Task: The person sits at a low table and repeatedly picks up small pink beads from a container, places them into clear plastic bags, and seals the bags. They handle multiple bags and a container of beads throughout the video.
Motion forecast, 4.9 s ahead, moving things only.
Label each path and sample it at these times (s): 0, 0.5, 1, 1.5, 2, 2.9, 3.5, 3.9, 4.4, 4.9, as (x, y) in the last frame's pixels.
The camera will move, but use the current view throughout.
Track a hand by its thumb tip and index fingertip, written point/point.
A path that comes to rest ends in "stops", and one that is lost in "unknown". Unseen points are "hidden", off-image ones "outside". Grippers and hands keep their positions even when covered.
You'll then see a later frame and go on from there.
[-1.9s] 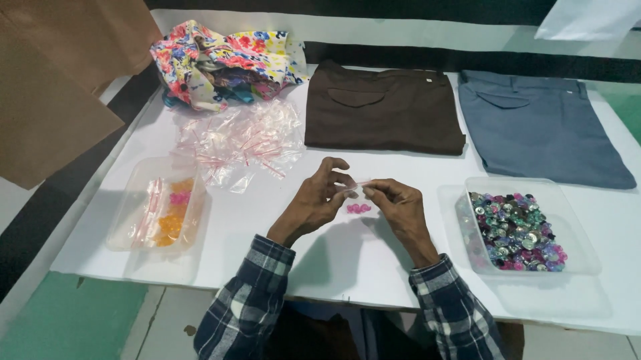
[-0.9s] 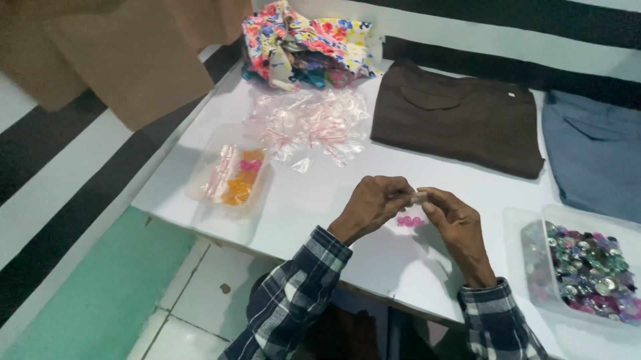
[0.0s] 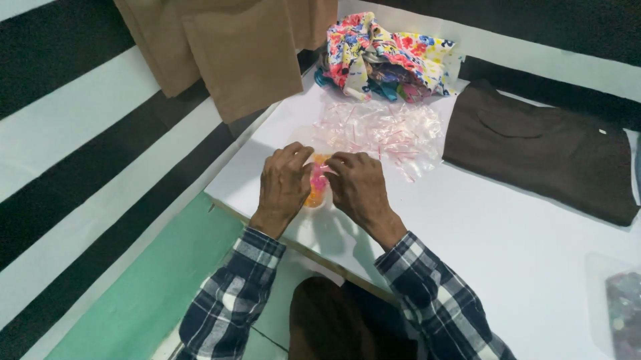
left hand: (313, 162)/(313, 147) (312, 193)/(323, 183) (341, 178)/(345, 165) (460, 218)/(462, 214) (616, 303)/(628, 300) outside outside (639, 323)/outside outside outside
right hand: (330, 174)/(326, 164) (324, 193)/(323, 192) (356, 196)/(358, 186) (468, 218)/(467, 210) outside outside outside outside outside outside

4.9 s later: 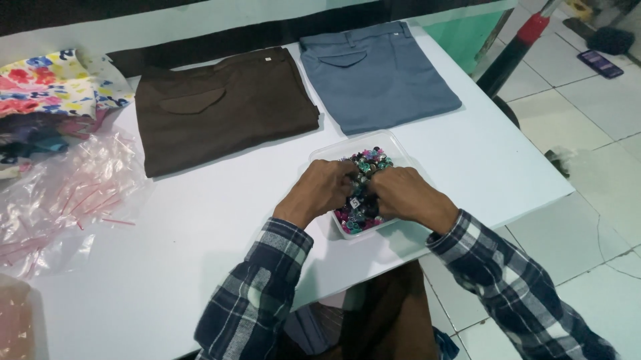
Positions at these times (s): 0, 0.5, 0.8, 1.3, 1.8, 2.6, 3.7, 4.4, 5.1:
small bunch of pink beads: hidden hidden hidden hidden hidden (372, 168) (232, 209) stops
left hand: (347, 188)/(356, 179) (363, 187)/(370, 178) (357, 184)/(367, 173) (355, 180)/(362, 166) (354, 186)/(362, 178) (370, 181)/(374, 168) (227, 211)/(231, 204) (227, 218)/(225, 203) (233, 217)/(219, 196)
right hand: (382, 202)/(379, 199) (372, 178)/(365, 176) (386, 176)/(380, 170) (381, 175)/(373, 170) (396, 182)/(396, 180) (371, 174)/(369, 181) (233, 209)/(233, 202) (239, 212)/(237, 201) (237, 212)/(237, 200)

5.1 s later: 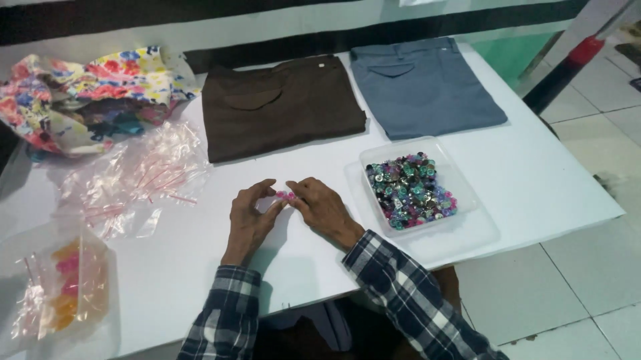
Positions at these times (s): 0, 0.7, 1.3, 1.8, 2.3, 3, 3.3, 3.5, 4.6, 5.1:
left hand: (285, 202)/(275, 183) (381, 163)/(390, 156) (382, 175)/(392, 171) (381, 168)/(384, 168) (393, 161)/(402, 156) (403, 169)/(414, 164) (402, 172)/(413, 163) (401, 171)/(411, 164) (385, 165)/(392, 166) (396, 163)/(404, 148)
right hand: (289, 199)/(289, 188) (395, 169)/(394, 161) (431, 164)/(422, 161) (423, 173)/(418, 169) (427, 166)/(426, 170) (442, 182)/(431, 178) (435, 174)/(427, 169) (438, 182)/(430, 176) (414, 161)/(415, 159) (416, 161)/(408, 155)

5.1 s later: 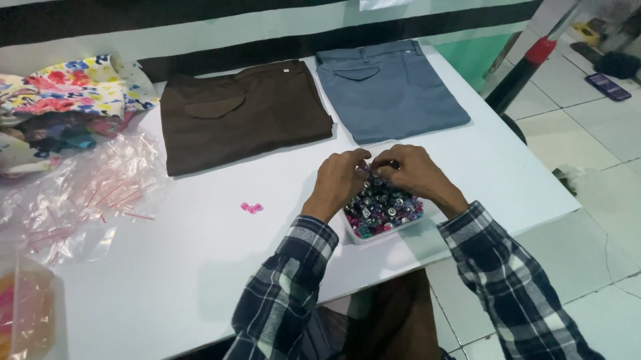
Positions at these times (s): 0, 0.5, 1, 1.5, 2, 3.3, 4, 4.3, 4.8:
small bunch of pink beads: hidden (375, 167) (377, 170) (375, 164) (281, 220) (247, 216) stops
left hand: (360, 173)/(367, 157) (373, 174)/(379, 162) (376, 173)/(380, 160) (379, 171)/(382, 157) (280, 227)/(280, 212) (242, 221)/(237, 202) (244, 216)/(242, 199) (245, 221)/(237, 200) (321, 193)/(327, 182)
right hand: (379, 170)/(371, 165) (380, 167)/(375, 167) (383, 150)/(378, 168) (387, 169)/(381, 160) (284, 222)/(282, 202) (244, 220)/(250, 197) (249, 218)/(247, 199) (248, 219)/(253, 192) (353, 184)/(345, 179)

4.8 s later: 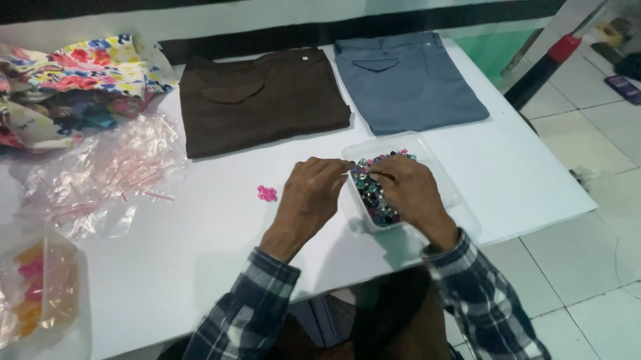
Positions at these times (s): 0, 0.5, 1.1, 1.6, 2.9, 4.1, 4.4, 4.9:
single pink bead: hidden hidden hidden hidden hidden (271, 217) (262, 208) (257, 209)
single pink bead: hidden hidden hidden hidden hidden (292, 212) (270, 208) (268, 210)
left hand: (346, 179)/(352, 169) (356, 164)/(366, 151) (367, 165)/(372, 163) (391, 164)/(394, 167) (368, 167)/(373, 166) (270, 221)/(270, 214) (258, 213)/(261, 206) (260, 217)/(254, 195)
right hand: (375, 173)/(367, 167) (381, 158)/(371, 160) (392, 162)/(390, 154) (423, 162)/(409, 158) (408, 174)/(395, 169) (292, 216)/(290, 209) (269, 208)/(271, 200) (267, 214)/(273, 190)

